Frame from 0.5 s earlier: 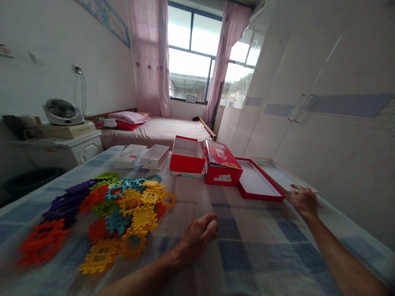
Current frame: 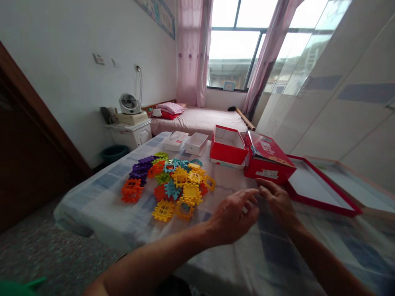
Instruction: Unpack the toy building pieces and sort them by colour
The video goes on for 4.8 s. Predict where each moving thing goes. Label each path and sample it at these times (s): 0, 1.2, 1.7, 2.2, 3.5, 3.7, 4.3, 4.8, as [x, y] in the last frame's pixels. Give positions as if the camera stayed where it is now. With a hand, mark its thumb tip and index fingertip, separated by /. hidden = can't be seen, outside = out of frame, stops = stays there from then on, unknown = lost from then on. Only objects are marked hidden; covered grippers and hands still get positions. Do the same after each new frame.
pile of multicoloured building pieces: [172, 184] [180, 184] [181, 186] [181, 183] [184, 191] [184, 191] [194, 188] [198, 190]
left hand: [253, 209]/[259, 193] [174, 163]/[172, 155] [197, 169]/[200, 163] [176, 160]/[171, 155] [148, 196]/[146, 171] [151, 207]/[153, 176] [185, 182]/[186, 166] [199, 165]/[200, 154]
right hand: [261, 187]/[256, 181] [207, 200]/[209, 181] [213, 199]/[216, 178] [210, 200]/[215, 175] [202, 233]/[203, 189] [200, 233]/[195, 195] [208, 208]/[209, 184] [221, 197]/[228, 174]

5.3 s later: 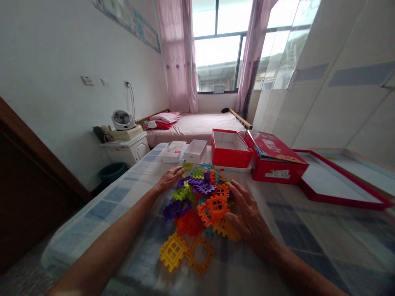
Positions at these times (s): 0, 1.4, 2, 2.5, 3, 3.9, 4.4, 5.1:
pile of multicoloured building pieces: [200, 207] [208, 209] [208, 213] [207, 214] [207, 212] [210, 216] [213, 213] [213, 213]
left hand: [184, 170]/[184, 168] [209, 171]/[206, 168] [218, 172]/[220, 171] [239, 202]/[242, 198] [201, 168]/[194, 164] [225, 175]/[228, 167] [182, 272]/[206, 217] [226, 239]/[230, 200]
right hand: [227, 213]/[228, 187] [228, 212]/[226, 192] [229, 210]/[235, 186] [230, 210]/[243, 181] [231, 212]/[241, 180] [230, 213]/[238, 182] [231, 215]/[238, 181] [235, 207]/[240, 180]

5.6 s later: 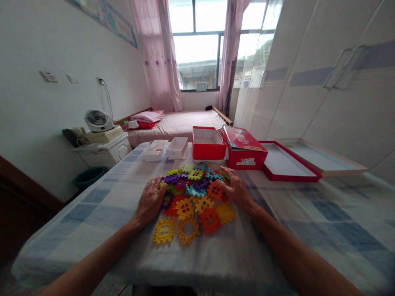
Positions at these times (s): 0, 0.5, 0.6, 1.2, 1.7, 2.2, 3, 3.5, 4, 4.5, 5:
pile of multicoloured building pieces: [193, 197] [203, 198] [203, 199] [206, 197] [205, 195] [211, 200] stops
yellow square building piece: hidden hidden hidden hidden hidden hidden hidden hidden hidden [248, 181] [267, 232]
left hand: [165, 185]/[164, 177] [187, 181]/[182, 173] [187, 186]/[181, 172] [213, 223]/[218, 195] [179, 167]/[178, 163] [196, 170]/[200, 171] [180, 165]/[187, 167] [180, 163]/[185, 170] [183, 165]/[187, 171] stops
right hand: [218, 180]/[219, 167] [223, 176]/[222, 168] [224, 175]/[222, 167] [227, 173]/[226, 167] [234, 169]/[231, 167] [237, 168]/[234, 167] [243, 172]/[240, 167] [241, 183]/[234, 174] [240, 178]/[241, 167] [250, 177]/[248, 172] [252, 174]/[248, 174]

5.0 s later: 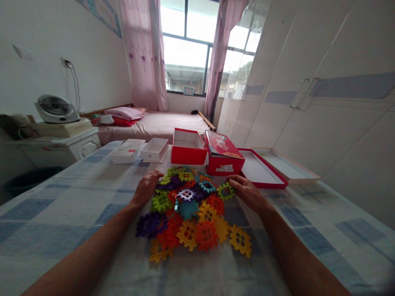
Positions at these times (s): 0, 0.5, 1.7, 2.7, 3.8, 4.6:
small bunch of lime green building pieces: [225, 192] [225, 193] [181, 181] [171, 172] [262, 199] [268, 209]
left hand: [157, 171]/[163, 177] [158, 171]/[164, 177] [161, 171]/[169, 179] [163, 174]/[169, 173] [165, 173]/[173, 179] [163, 171]/[170, 176]
right hand: [229, 181]/[226, 181] [224, 197]/[223, 188] [188, 174]/[191, 173] [179, 169]/[180, 172] [263, 197]/[259, 190] [205, 179]/[201, 172]

